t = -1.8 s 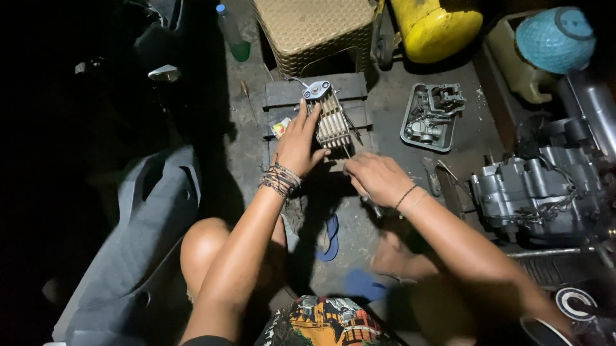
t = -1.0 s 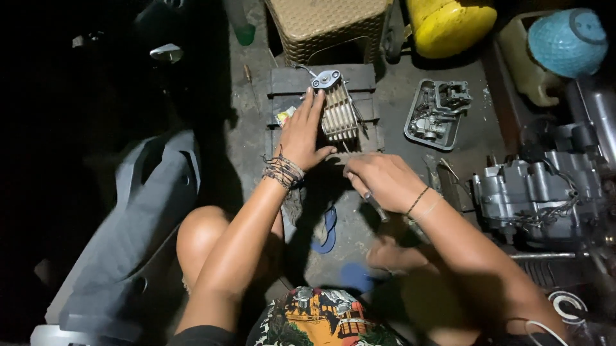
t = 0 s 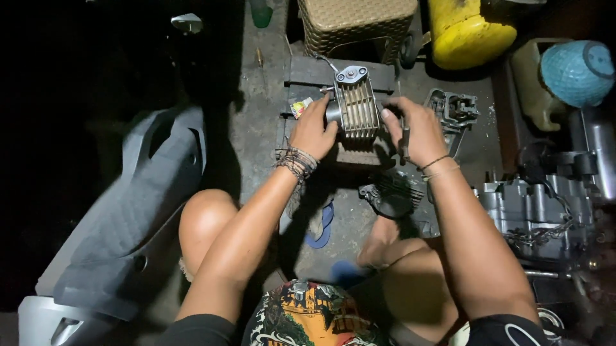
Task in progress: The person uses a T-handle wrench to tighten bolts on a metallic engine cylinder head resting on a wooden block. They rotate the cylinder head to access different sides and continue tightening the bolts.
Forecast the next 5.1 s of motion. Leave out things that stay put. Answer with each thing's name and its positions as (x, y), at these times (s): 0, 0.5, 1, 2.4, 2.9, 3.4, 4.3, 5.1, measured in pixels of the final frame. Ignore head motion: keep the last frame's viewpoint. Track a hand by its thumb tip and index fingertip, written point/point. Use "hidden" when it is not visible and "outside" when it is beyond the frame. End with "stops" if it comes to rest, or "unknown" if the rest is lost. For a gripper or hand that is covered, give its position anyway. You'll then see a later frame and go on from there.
finned metal engine cylinder: (354, 103) (356, 103) (362, 110) (361, 102) (364, 96) (363, 92) (361, 90) (359, 86)
metal T-handle wrench: (402, 139) (403, 134) (412, 131) (427, 166) (413, 166) (409, 162) (424, 145) (412, 151)
left hand: (334, 124)/(328, 95) (338, 136)/(333, 94) (349, 142)/(340, 102) (346, 113)/(331, 81) (351, 98)/(337, 74) (353, 97)/(329, 69) (351, 95)/(332, 72) (350, 96)/(328, 80)
right hand: (388, 113)/(389, 106) (385, 123)/(387, 121) (395, 111)/(393, 112) (405, 138)/(399, 115) (391, 138)/(388, 115) (389, 132)/(387, 107) (402, 119)/(395, 99) (393, 135)/(388, 114)

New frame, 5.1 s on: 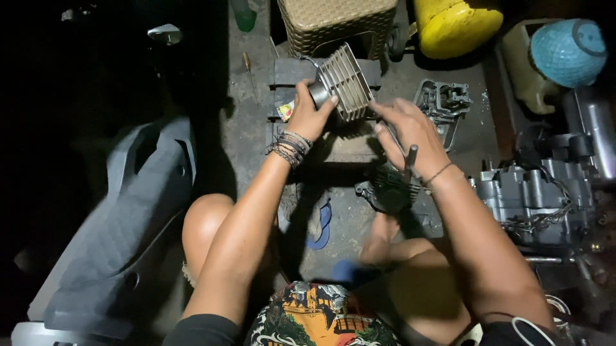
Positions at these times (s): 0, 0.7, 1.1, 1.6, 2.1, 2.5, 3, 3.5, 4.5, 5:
finned metal engine cylinder: (344, 85) (339, 80) (339, 80) (340, 76) (337, 77) (337, 78) (338, 80) (334, 79) stops
metal T-handle wrench: (398, 144) (394, 90) (390, 91) (400, 106) (395, 102) (396, 115) (393, 125) (388, 121) (383, 114) (381, 121)
left hand: (335, 95)/(313, 81) (333, 92)/(307, 81) (332, 97)/(312, 61) (344, 105)/(311, 62) (343, 106)/(308, 64) (342, 108)/(309, 65) (343, 111)/(311, 68) (343, 113)/(322, 70) stops
right hand: (379, 130)/(373, 110) (375, 82)/(371, 84) (374, 86)/(371, 87) (375, 93)/(371, 90) (372, 90)/(372, 97) (368, 100)/(370, 105) (368, 112)/(370, 109) (367, 106)/(361, 101) (366, 101)/(359, 92) (356, 99)/(351, 95)

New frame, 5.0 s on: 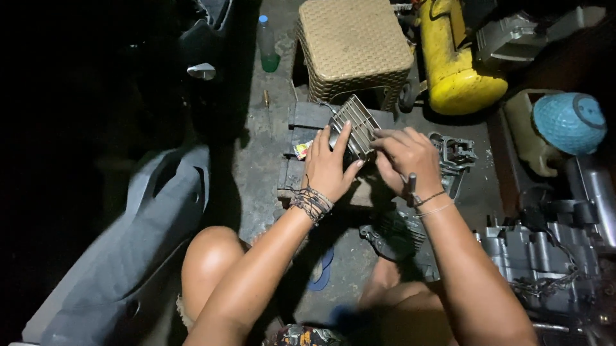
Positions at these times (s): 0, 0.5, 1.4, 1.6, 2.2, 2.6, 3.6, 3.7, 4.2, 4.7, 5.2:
metal T-handle wrench: (400, 176) (410, 169) (417, 174) (415, 176) (415, 175) (412, 170) (409, 162) (409, 161) (420, 157) (422, 188) (415, 193)
right hand: (378, 152)/(373, 147) (385, 154)/(381, 150) (396, 160)/(388, 157) (394, 162)/(387, 156) (393, 159)/(385, 154) (393, 154)/(383, 150) (386, 147)/(379, 144) (390, 150)/(386, 152) (398, 149)/(397, 153) (400, 169)/(393, 166) (395, 174)/(392, 170)

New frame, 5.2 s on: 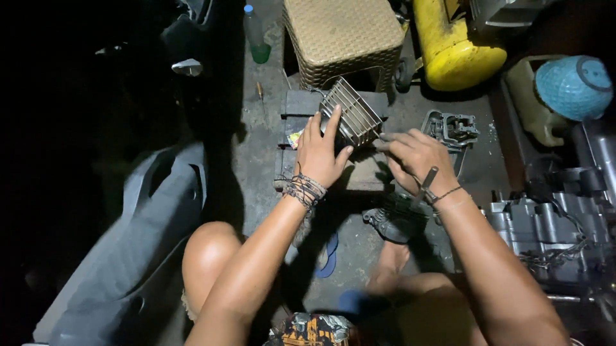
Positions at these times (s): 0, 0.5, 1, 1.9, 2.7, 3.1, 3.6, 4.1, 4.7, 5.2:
metal T-handle wrench: (410, 173) (403, 176) (397, 186) (399, 184) stops
right hand: (388, 156)/(385, 152) (386, 167)/(385, 158) (382, 168)/(383, 159) (384, 166)/(385, 158) stops

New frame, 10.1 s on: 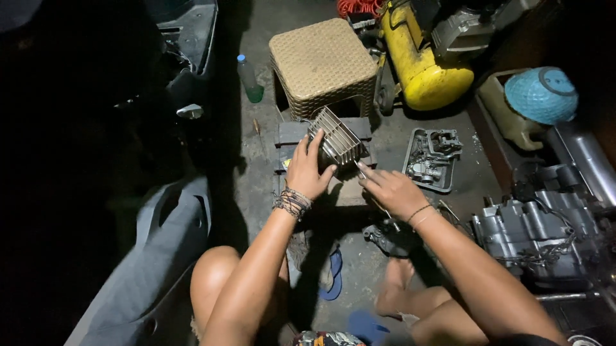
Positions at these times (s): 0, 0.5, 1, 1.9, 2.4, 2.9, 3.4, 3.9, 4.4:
metal T-handle wrench: (380, 202) (373, 201) (370, 206) (364, 204) stops
right hand: (365, 187)/(364, 181) (363, 187)/(361, 179) (358, 188)/(359, 181) (354, 189)/(357, 184) (352, 183)/(354, 183) (350, 190)/(353, 186) (350, 192)/(354, 189) stops

